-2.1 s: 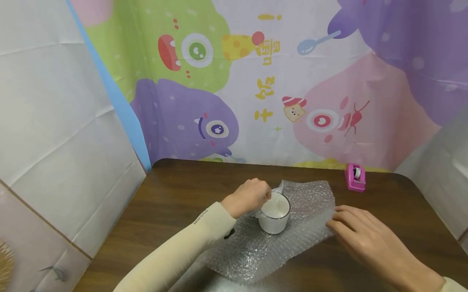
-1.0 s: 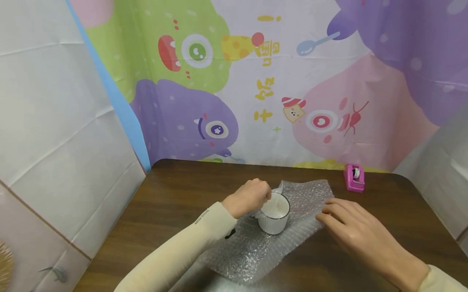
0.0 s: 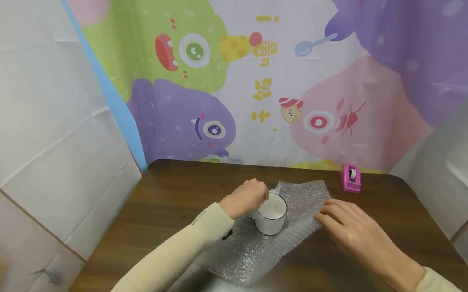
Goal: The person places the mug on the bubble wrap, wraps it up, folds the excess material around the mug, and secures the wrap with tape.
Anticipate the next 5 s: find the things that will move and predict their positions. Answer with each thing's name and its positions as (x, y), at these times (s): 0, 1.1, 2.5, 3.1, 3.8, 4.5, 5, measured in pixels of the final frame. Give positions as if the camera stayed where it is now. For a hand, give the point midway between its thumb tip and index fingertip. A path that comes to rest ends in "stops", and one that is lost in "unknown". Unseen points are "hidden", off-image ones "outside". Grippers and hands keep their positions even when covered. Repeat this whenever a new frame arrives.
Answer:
right hand: (314, 215) (312, 210) (304, 202) (301, 199) (299, 196) (295, 194) (294, 193)

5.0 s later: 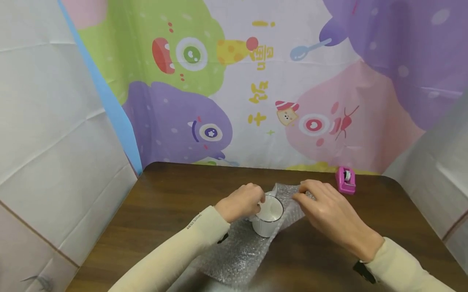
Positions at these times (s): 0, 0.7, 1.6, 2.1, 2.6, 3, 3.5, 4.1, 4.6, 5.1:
left hand: (258, 200) (258, 201) (258, 201) (259, 200) (257, 196) (257, 197) (257, 196) (257, 191) (256, 181) (256, 181)
right hand: (291, 194) (284, 197) (285, 200) (284, 202) (280, 204) (277, 199) (274, 212) (273, 217) (269, 215) (266, 215)

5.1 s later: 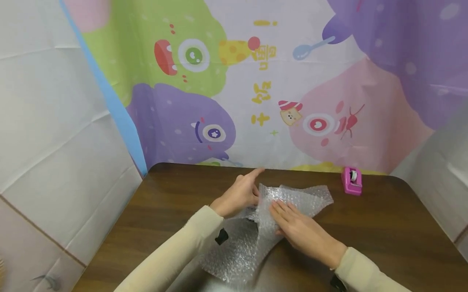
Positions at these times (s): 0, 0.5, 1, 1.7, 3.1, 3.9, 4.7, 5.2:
left hand: (259, 182) (261, 183) (262, 186) (262, 189) (249, 212) (221, 245) (208, 244) (210, 248)
right hand: (270, 216) (268, 216) (270, 219) (277, 225) (278, 225) (278, 223) (274, 222) (280, 219)

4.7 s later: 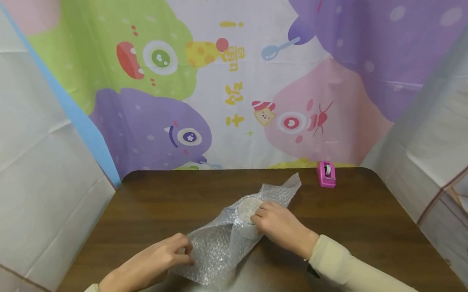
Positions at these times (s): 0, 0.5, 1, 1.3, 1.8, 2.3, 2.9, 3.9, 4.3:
clear bubble wrap sheet: (240, 230) (239, 228) (240, 228) (240, 228) (240, 228) (242, 228) (244, 226) (249, 221) (250, 220)
left hand: (187, 253) (189, 257) (190, 262) (190, 265) (190, 262) (198, 260) (205, 251) (221, 226) (228, 222)

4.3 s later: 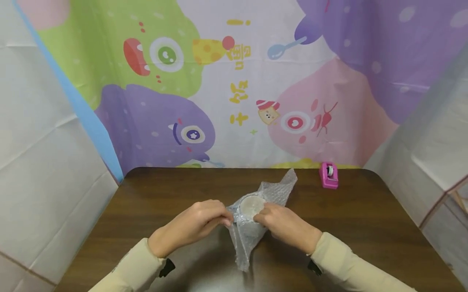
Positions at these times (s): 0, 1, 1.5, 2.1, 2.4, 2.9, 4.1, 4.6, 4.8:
left hand: (230, 219) (238, 213) (243, 209) (247, 205) (249, 202) (253, 196) (258, 193) stops

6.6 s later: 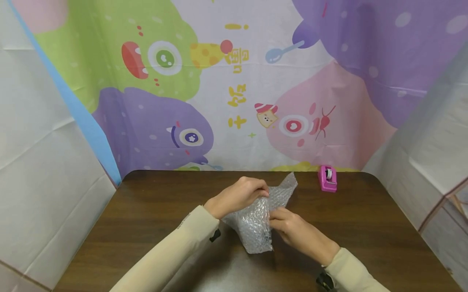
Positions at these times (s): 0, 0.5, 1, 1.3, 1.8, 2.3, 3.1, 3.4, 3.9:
left hand: (264, 193) (265, 193) (264, 197) (263, 198) (263, 197) (262, 197) (251, 205) (244, 222) (244, 222)
right hand: (266, 223) (268, 223) (264, 222) (265, 216) (255, 215) (247, 221) (246, 225) stops

